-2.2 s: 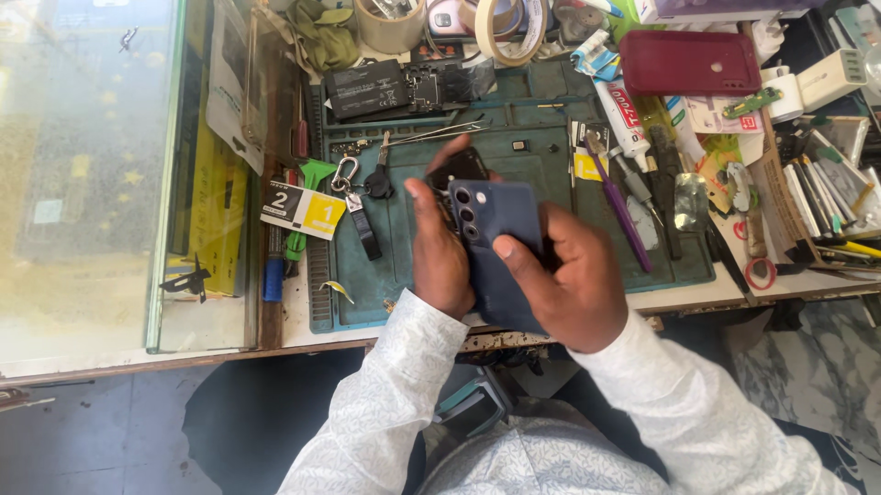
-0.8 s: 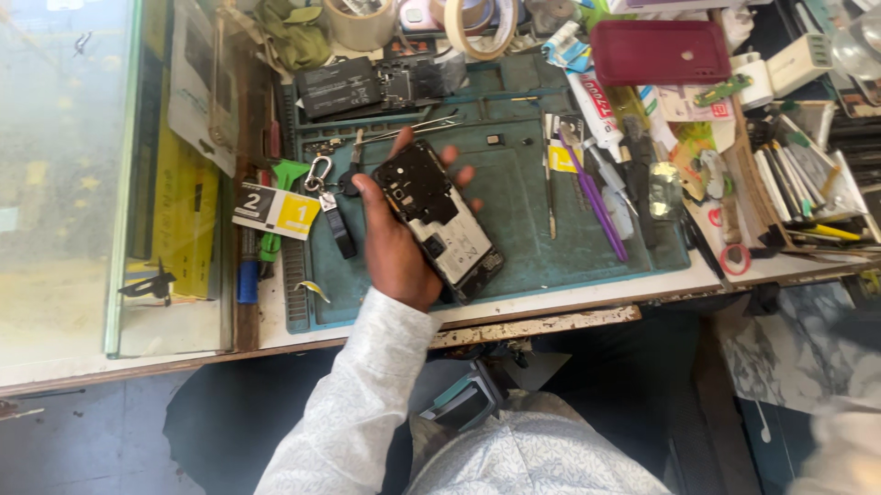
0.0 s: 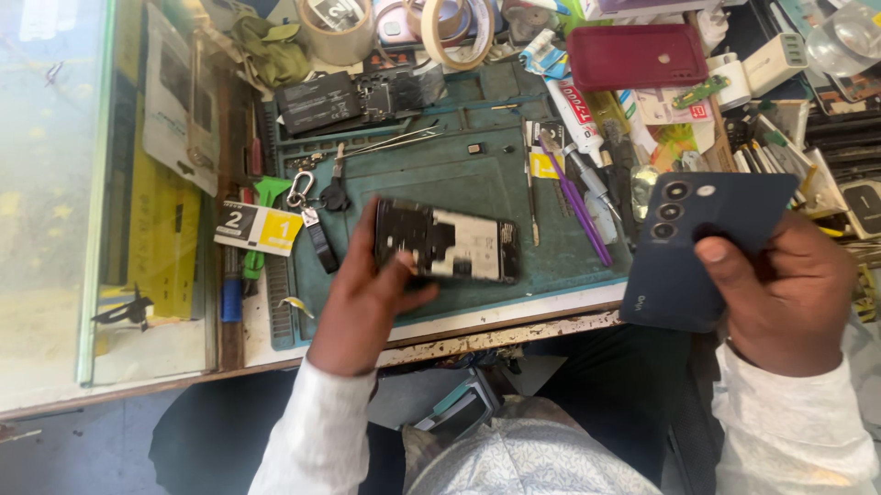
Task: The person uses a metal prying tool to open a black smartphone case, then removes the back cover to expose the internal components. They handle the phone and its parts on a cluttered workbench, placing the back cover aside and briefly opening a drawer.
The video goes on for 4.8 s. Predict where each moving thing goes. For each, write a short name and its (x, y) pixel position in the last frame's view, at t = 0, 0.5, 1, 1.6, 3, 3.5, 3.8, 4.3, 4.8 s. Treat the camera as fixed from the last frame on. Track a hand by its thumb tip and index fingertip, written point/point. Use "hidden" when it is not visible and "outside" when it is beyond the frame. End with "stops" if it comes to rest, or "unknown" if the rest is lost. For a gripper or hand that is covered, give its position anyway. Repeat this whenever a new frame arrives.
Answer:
dark blue phone back cover: (702, 250) (627, 246) (471, 282) (470, 321) (437, 276) (466, 299) (475, 305) (474, 325) (531, 304)
smartphone body with exposed internals: (445, 243) (456, 268) (445, 275) stops
left hand: (407, 260)/(374, 201) (428, 316)/(376, 239) (480, 347)/(481, 292) (479, 318)/(481, 306) (455, 301)/(454, 284) (476, 323)/(469, 303) (428, 284)/(419, 288) (417, 286)/(408, 301) (394, 380)/(406, 372)
right hand: (706, 244)/(707, 224) (618, 261)/(623, 240) (462, 339)/(461, 292) (497, 267)/(508, 262) (531, 281)/(534, 291) (514, 323)/(510, 302) (504, 331)/(512, 327) (499, 353)/(520, 346) (553, 330)/(572, 337)

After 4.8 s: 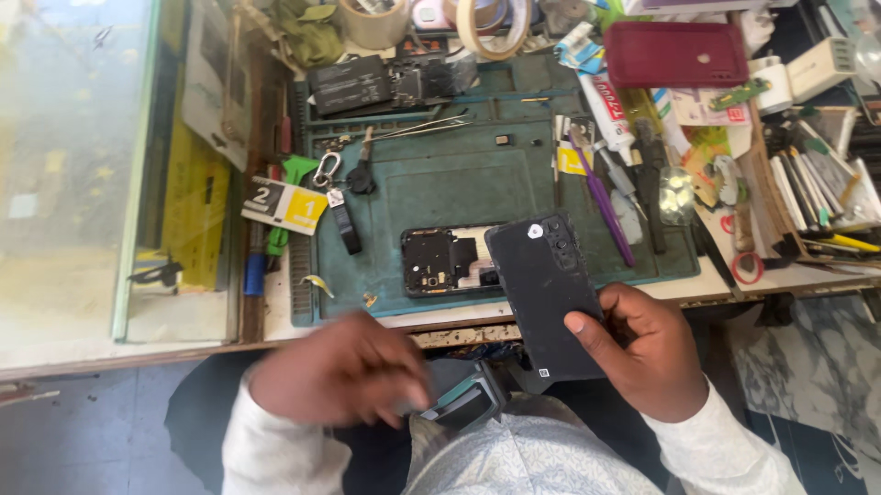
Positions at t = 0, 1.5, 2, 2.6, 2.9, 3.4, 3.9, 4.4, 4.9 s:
dark blue phone back cover: (551, 294) (488, 342) (503, 314) (489, 351) (492, 355) (498, 357) (473, 344) (500, 347) (495, 359)
left hand: (412, 359)/(424, 353) (497, 299)/(501, 303) (511, 312)/(511, 290) (490, 298)/(487, 318) (500, 306)/(495, 321) (498, 299)/(490, 323) (466, 284)/(477, 300) (490, 295)/(498, 311) (498, 302)/(506, 310)
right hand: (572, 321)/(591, 329) (531, 279)/(527, 275) (538, 291)/(541, 275) (537, 312)/(535, 305) (531, 303)/(539, 301) (528, 307)/(549, 310) (531, 361)/(537, 356) (530, 305)/(534, 304) (598, 278)/(601, 287)

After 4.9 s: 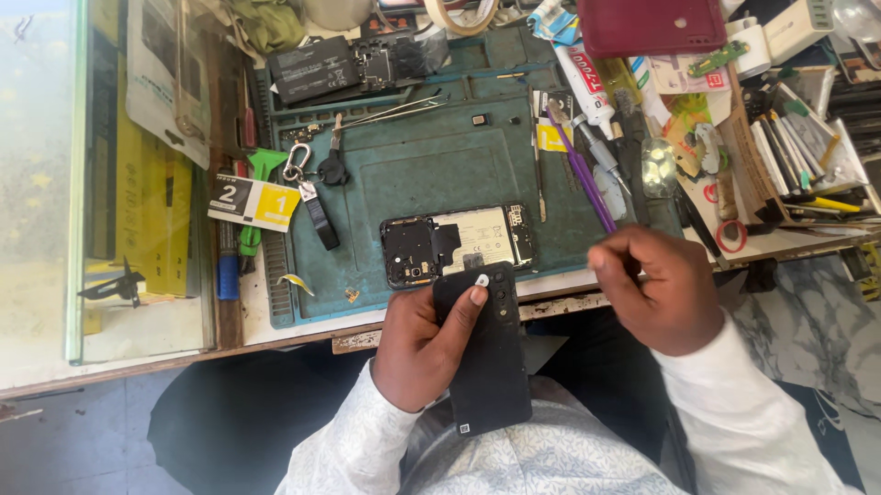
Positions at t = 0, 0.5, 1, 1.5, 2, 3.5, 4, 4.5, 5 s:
dark blue phone back cover: (483, 349) (501, 353) (499, 354) (505, 363) (483, 345) (438, 304) (419, 265) (439, 171) (419, 274)
left hand: (482, 291)/(492, 298) (503, 304)/(507, 306) (499, 298)/(505, 309) (512, 311)/(500, 329) (484, 291)/(494, 305) (413, 259)/(425, 278) (367, 252)/(387, 226) (358, 282)/(292, 215) (476, 364)/(424, 221)
right hand: (586, 259)/(591, 268) (537, 310)/(546, 315) (545, 297)/(541, 306) (540, 292)/(552, 296) (550, 364)/(552, 352) (527, 335)/(522, 331) (480, 346)/(496, 263) (478, 236)/(478, 173) (498, 320)/(496, 280)

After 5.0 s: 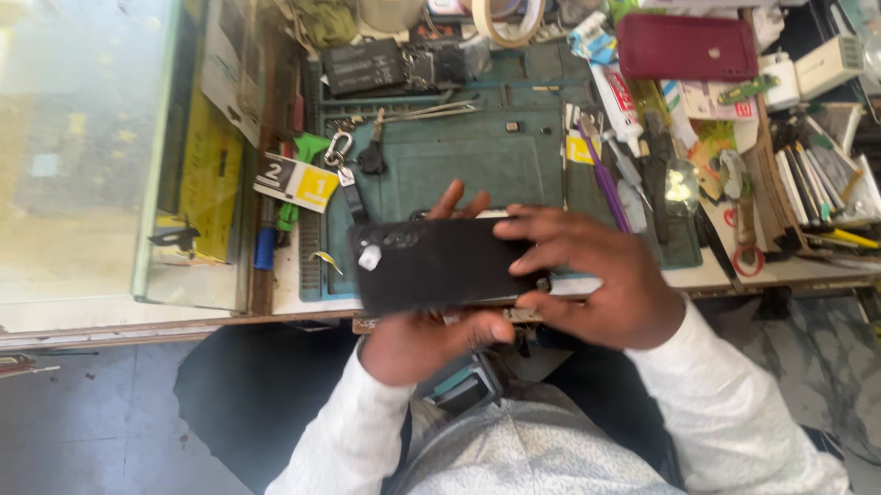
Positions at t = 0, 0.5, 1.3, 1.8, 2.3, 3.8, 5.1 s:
dark blue phone back cover: (446, 264) (440, 261) (477, 175) (469, 174) stops
worn wooden drawer: (502, 318) (502, 318) (502, 318) (502, 318) (502, 318) (510, 385) (515, 376)
left hand: (506, 332)/(466, 205) (489, 316)/(474, 209) outside unknown
right hand: (523, 305)/(526, 267) (526, 302)/(534, 287) (536, 189)/(540, 186) (554, 217)/(551, 207) (480, 384)/(464, 341) (552, 484)/(536, 464) (515, 295)/(520, 255)

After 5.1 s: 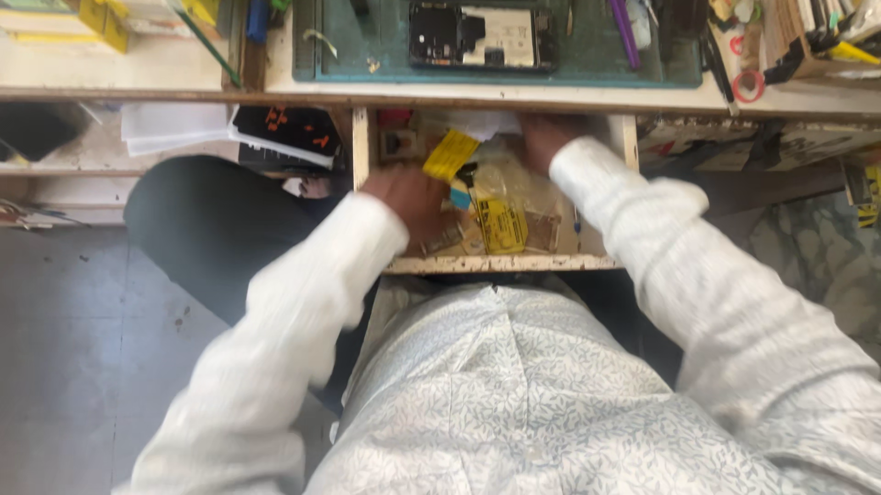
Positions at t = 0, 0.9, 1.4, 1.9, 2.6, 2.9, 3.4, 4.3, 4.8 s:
worn wooden drawer: (493, 195) (493, 195) (497, 187) (497, 182) (498, 143) (495, 132) (503, 139) stops
purple toothbrush: (624, 28) (624, 28) (624, 28) (624, 28) (624, 28) (624, 28) (624, 28) (624, 28) outside
left hand: (464, 218)/(435, 207) (460, 199)/(428, 184) (518, 264)/(461, 244) (489, 270)/(465, 242) (473, 188)/(482, 113) (490, 151)/(473, 29) outside outside outside
right hand: (506, 143)/(516, 102) (504, 166)/(504, 106) (474, 124)/(481, 81) (480, 96)/(495, 70) (610, 48)/(620, 29) outside outside outside outside

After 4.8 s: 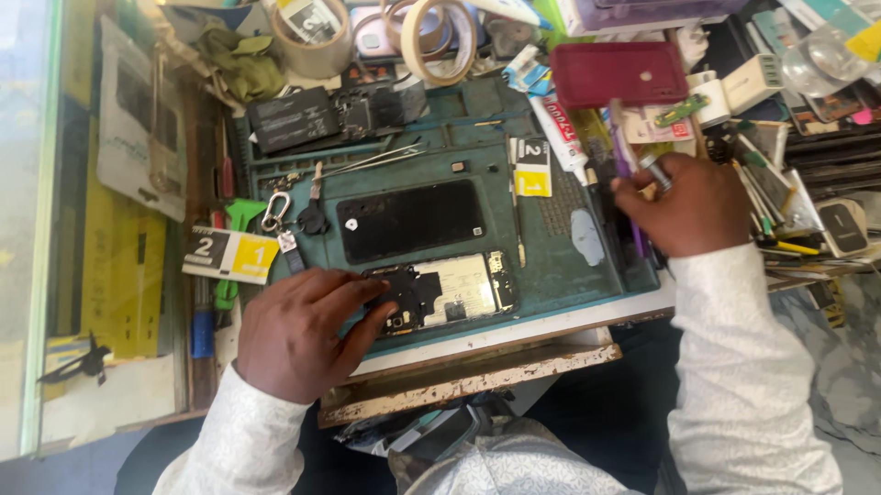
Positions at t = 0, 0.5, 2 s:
purple toothbrush: (625, 176) hidden (625, 236)
gray precision screwdriver: (657, 173) (579, 189) (515, 87)
yellow and black numbered wipe packet: (531, 166) (531, 166) (467, 90)
right hand: (614, 186)/(646, 188) (563, 200)/(561, 177) (502, 87)/(492, 48)

